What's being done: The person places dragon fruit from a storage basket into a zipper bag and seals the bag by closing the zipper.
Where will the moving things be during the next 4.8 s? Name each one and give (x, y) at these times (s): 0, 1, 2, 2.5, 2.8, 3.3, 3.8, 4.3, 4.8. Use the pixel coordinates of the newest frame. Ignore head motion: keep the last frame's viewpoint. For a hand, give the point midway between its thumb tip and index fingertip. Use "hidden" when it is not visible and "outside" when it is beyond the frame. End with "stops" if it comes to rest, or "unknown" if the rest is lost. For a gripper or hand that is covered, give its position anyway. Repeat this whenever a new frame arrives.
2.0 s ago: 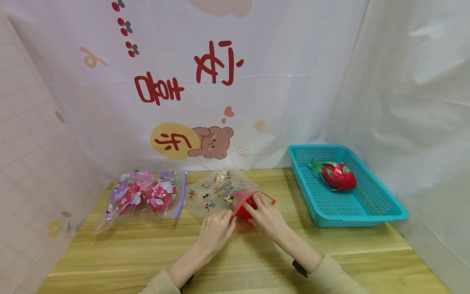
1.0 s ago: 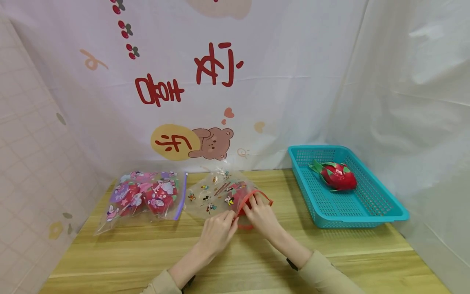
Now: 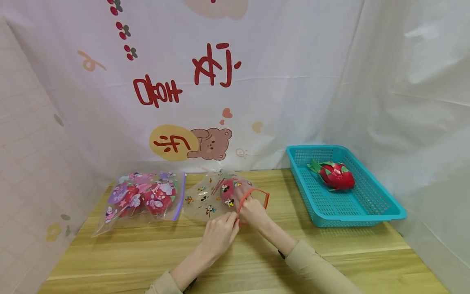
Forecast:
red dragon fruit: (234, 190) (227, 186) stops
right hand: (239, 201) (237, 194) (235, 195) (233, 193) (242, 205) (284, 177) (339, 158) (340, 169) (337, 174)

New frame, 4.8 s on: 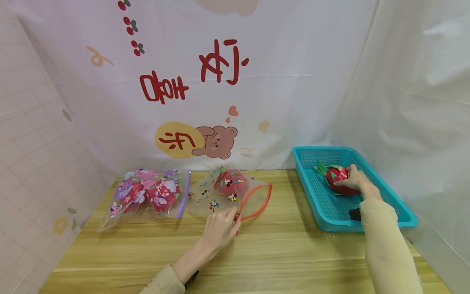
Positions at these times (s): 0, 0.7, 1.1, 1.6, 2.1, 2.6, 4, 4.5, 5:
red dragon fruit: (342, 180) (342, 183) (340, 185) (338, 183) (337, 173) (324, 166) (285, 203) (271, 204) (256, 204)
left hand: (239, 219) (240, 219) (240, 219) (239, 218) (238, 216) (238, 211) (229, 200) (232, 204) (233, 207)
right hand: (345, 176) (342, 181) (340, 183) (337, 182) (337, 172) (327, 169) (289, 206) (275, 208) (260, 207)

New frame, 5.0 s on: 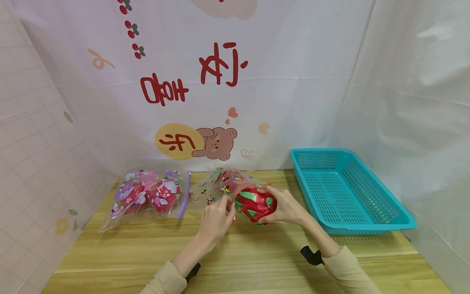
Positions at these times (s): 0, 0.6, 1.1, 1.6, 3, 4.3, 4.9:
red dragon fruit: (256, 203) (251, 202) (249, 200) (248, 199) (237, 203) (236, 204) (232, 204)
left hand: (234, 207) (236, 219) (231, 219) (229, 220) (224, 215) (220, 214) (217, 219)
right hand: (259, 207) (252, 204) (251, 202) (251, 200) (240, 209) (240, 214) (233, 212)

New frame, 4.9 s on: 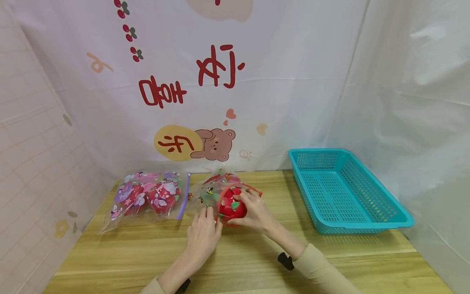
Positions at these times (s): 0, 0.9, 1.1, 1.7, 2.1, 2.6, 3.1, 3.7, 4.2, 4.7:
red dragon fruit: (231, 204) (225, 212) (225, 213) (222, 211) (220, 210) (218, 208) (216, 206) (215, 206) stops
left hand: (216, 219) (217, 230) (217, 230) (219, 230) (216, 230) (220, 230) (225, 230) (219, 230) (215, 231) (211, 229)
right hand: (232, 212) (229, 222) (227, 221) (226, 219) (223, 222) (222, 222) (223, 217) (224, 215) (221, 209) (219, 207)

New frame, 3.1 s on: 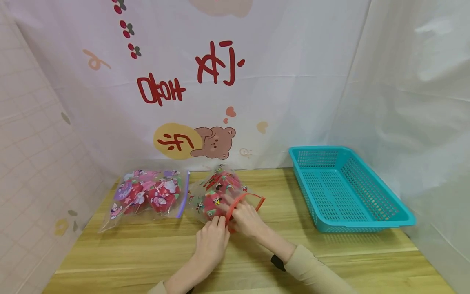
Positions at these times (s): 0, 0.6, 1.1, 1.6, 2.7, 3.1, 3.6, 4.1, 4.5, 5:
red dragon fruit: (216, 205) (215, 205) (214, 202) (214, 202) (215, 203) (214, 203) (211, 201) (210, 200) (208, 204) (207, 204)
left hand: (225, 229) (219, 229) (214, 230) (211, 228) (211, 232) (211, 231) (208, 228) (210, 226) stops
right hand: (223, 216) (224, 214) (221, 208) (219, 206) (225, 212) (223, 214) (218, 212) (220, 206) (219, 211) (217, 215)

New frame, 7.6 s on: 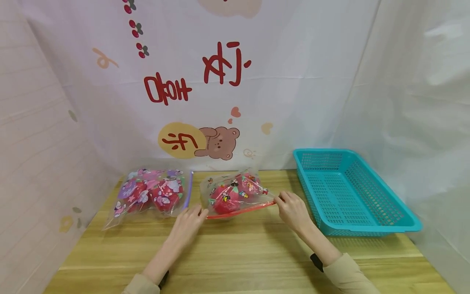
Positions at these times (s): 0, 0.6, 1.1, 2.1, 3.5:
left hand: (201, 216) (204, 224) (204, 227) (203, 226) (202, 222)
right hand: (280, 202) (239, 215) (210, 227) (235, 222) (276, 210)

